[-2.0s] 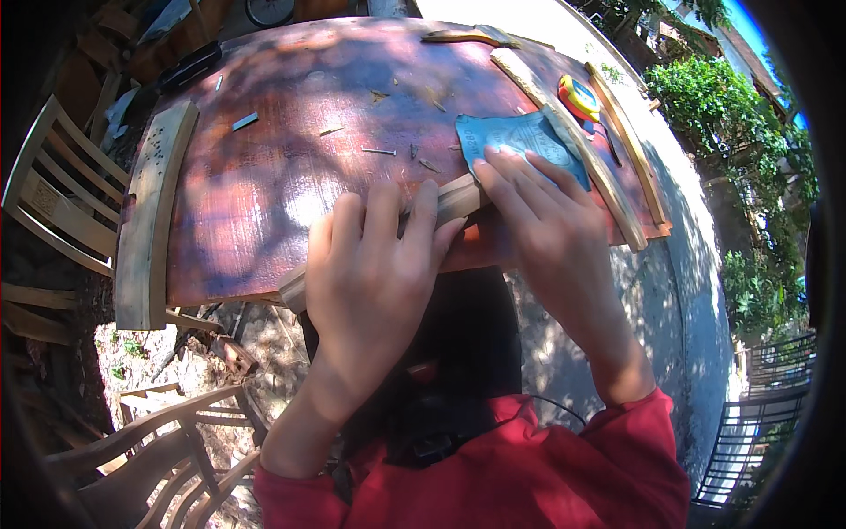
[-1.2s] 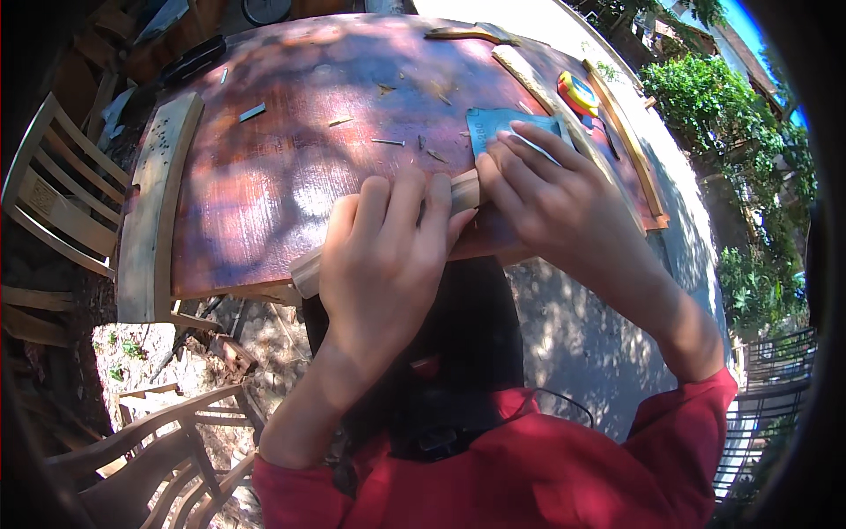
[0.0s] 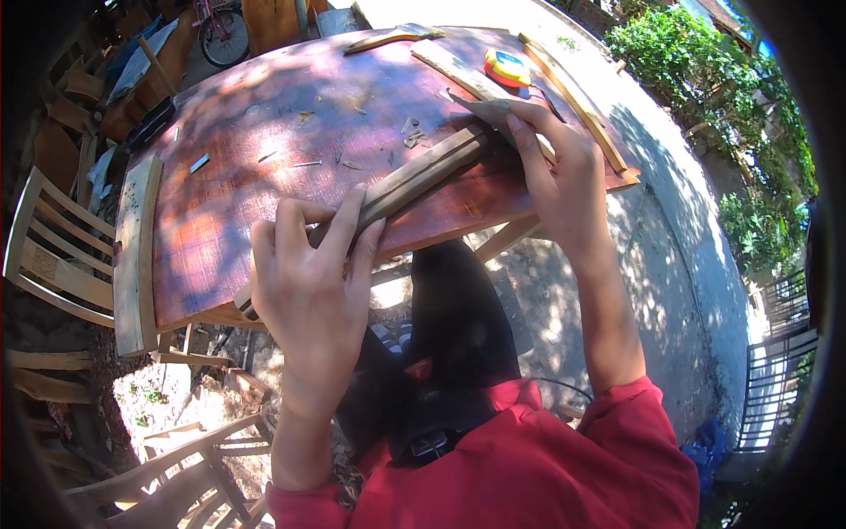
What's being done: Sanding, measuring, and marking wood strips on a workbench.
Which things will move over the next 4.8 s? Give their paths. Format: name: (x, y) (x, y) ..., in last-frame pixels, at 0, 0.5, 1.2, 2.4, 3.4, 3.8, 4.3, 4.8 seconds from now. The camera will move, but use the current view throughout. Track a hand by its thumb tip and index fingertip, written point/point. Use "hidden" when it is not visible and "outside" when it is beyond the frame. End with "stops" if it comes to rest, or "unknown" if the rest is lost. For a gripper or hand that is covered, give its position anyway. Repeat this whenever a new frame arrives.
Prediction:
short brown wood strip: (381, 198) (360, 208) (375, 212) (385, 209) (372, 211) (369, 222) (371, 214) (363, 210)
blue sandpaper sheet: (497, 115) (473, 130) (481, 128) (410, 186) (494, 148) (459, 163) (483, 144) (465, 147)
left hand: (373, 229)/(361, 190) (323, 255)/(319, 216) (321, 249)/(311, 215) (356, 252)/(341, 214) (376, 240)/(356, 200) (378, 245)/(356, 208) (377, 236)/(359, 205) (370, 228)/(353, 198)
right hand: (516, 124)/(507, 107) (494, 166)/(477, 133) (508, 158)/(499, 135) (404, 261)/(368, 209) (437, 223)/(444, 156) (462, 230)/(439, 174) (497, 187)/(454, 141) (460, 200)/(410, 157)

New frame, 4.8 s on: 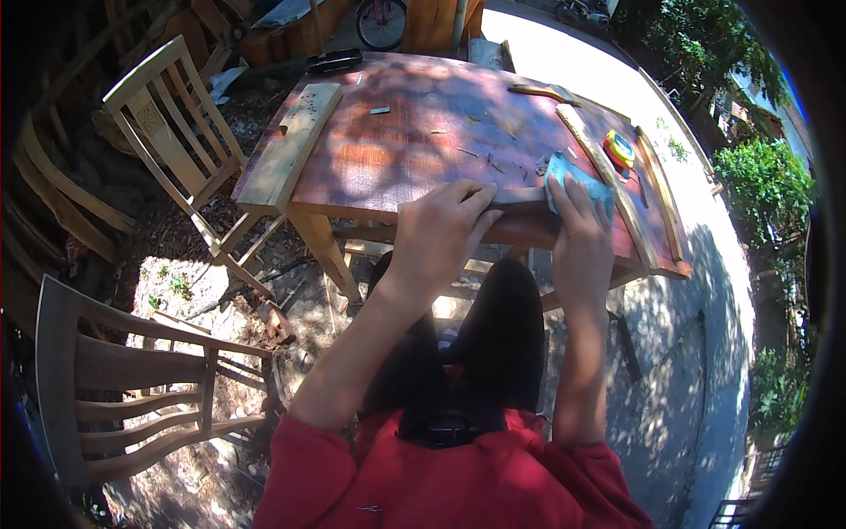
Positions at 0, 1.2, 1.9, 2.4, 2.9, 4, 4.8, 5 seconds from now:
short brown wood strip: (500, 198) (510, 192) (498, 198) (502, 201) (506, 198) (506, 198) (528, 202) (530, 202)
blue sandpaper sheet: (579, 189) (569, 189) (569, 185) (552, 187) (581, 185) (515, 143) stops
left hand: (499, 213)/(497, 187) (484, 207)/(485, 177) (485, 216)/(485, 186) (484, 217)/(483, 187) (483, 218)/(487, 188) (489, 208)/(501, 182) (460, 210)/(458, 174) (451, 202)/(450, 165)
right hand: (561, 226)/(542, 179) (557, 226)/(552, 181) (545, 218)/(539, 171) (530, 226)/(523, 181) (547, 214)/(548, 168) (559, 207)/(548, 168) (610, 166)/(615, 147) (629, 162)/(642, 138)

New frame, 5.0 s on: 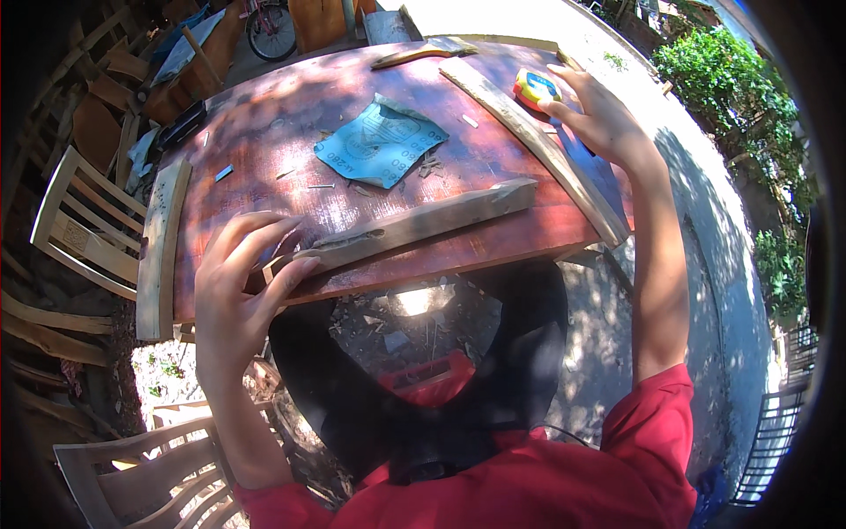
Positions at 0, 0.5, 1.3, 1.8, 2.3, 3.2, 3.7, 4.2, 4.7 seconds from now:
short brown wood strip: (407, 226) (389, 224) (389, 224) (391, 222) (398, 221) (398, 208) stops
yellow and orange tape measure: (537, 91) (526, 78) (577, 233) (615, 183) (579, 196) (572, 172) (575, 172) (578, 173) (565, 176)
left hand: (311, 265)/(294, 222) (302, 248)/(285, 205) (208, 261)/(235, 283) (241, 259)/(246, 271) (232, 263)/(233, 264) (234, 259)/(238, 273) (237, 255)/(240, 265) (258, 249)/(255, 254) (239, 260)/(243, 272)
right hand: (549, 102)/(558, 65) (525, 118)/(514, 43) (594, 265)/(543, 180) (638, 164)/(611, 130) (582, 196)/(563, 178) (580, 177)/(552, 158) (583, 173)/(556, 157) (588, 175)/(562, 160) (571, 177)/(542, 159)

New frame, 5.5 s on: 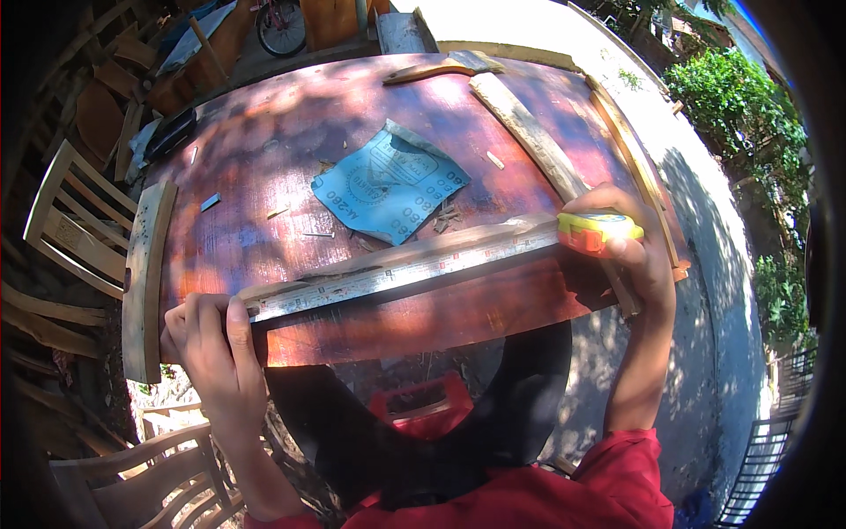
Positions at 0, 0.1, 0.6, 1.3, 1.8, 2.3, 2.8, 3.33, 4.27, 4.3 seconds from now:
short brown wood strip: (407, 253) (402, 253) (397, 259) (385, 262) (386, 260) (390, 288) (412, 281) (410, 274) (345, 314) (351, 321)
yellow and orange tape measure: (599, 233) (596, 230) (603, 234) (602, 228) (602, 227) (599, 223) (607, 218) (617, 201) (632, 433) (626, 441)
left hand: (239, 305)/(237, 315) (237, 307)/(235, 315) (308, 329)/(260, 281) (288, 326)/(263, 287) (266, 326)/(257, 287) (287, 306)/(281, 264) (386, 308)/(388, 247) (393, 299)/(374, 262) (499, 409)/(490, 288) (506, 439)/(478, 301)
right hand: (608, 248)/(576, 211) (610, 247)/(572, 213) (622, 242)/(584, 210) (624, 235)/(585, 204) (625, 232)/(585, 202) (624, 224)/(582, 199) (644, 197)/(593, 193) (668, 187)/(593, 174) (666, 495)/(635, 294) (639, 515)/(623, 311)

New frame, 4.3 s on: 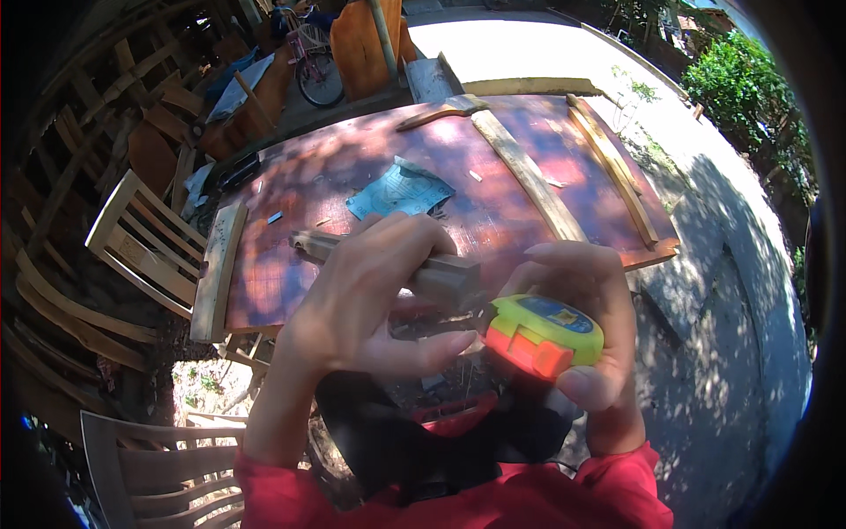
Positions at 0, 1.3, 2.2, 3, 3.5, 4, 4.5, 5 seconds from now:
short brown wood strip: (360, 257) (333, 300) (344, 246) (335, 248) (333, 249) (335, 252) (336, 246) (338, 241)
yellow and orange tape measure: (543, 336) (499, 349) (486, 260) (505, 266) (500, 262) (511, 270) (495, 257) (484, 245)
left hand: (467, 357)/(440, 253) (452, 410)/(410, 329) (425, 313)/(382, 267) (448, 321)/(403, 274) (446, 321)/(407, 270) (451, 325)/(413, 277) (447, 300)/(416, 261) (436, 274)/(413, 246)
right hand: (565, 406)/(536, 246) (501, 411)/(524, 200) (499, 283)/(493, 180) (504, 277)/(526, 181) (509, 267)/(519, 175) (505, 259)/(536, 184) (515, 266)/(513, 170) (511, 253)/(497, 169)

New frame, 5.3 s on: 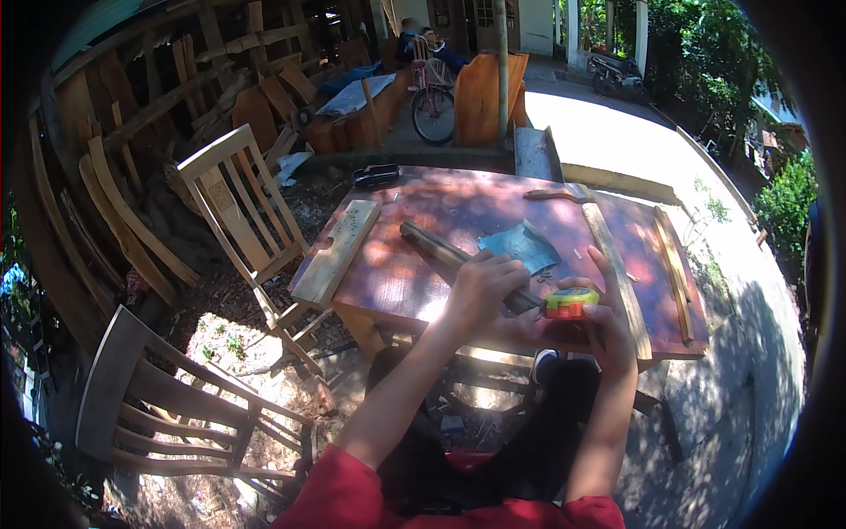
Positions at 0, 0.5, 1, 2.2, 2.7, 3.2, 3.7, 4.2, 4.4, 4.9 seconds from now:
yellow and orange tape measure: (571, 303) (568, 308) (567, 311) (563, 318) (567, 317) (576, 314) (569, 317) (567, 320) stops
left hand: (527, 313)/(520, 288) (526, 327)/(511, 294) (523, 330)/(509, 302) (517, 331)/(504, 302) (522, 334)/(506, 299) (519, 339)/(498, 305) (524, 342)/(504, 307) (511, 339)/(510, 310) stops
right hand: (591, 310)/(593, 249) (579, 318)/(592, 250) (576, 324)/(588, 257) (564, 348)/(567, 279) (576, 344)/(578, 265) (585, 338)/(590, 260) (580, 345)/(583, 263) (580, 348)/(580, 265) (576, 353)/(573, 270) (579, 357)/(572, 275)

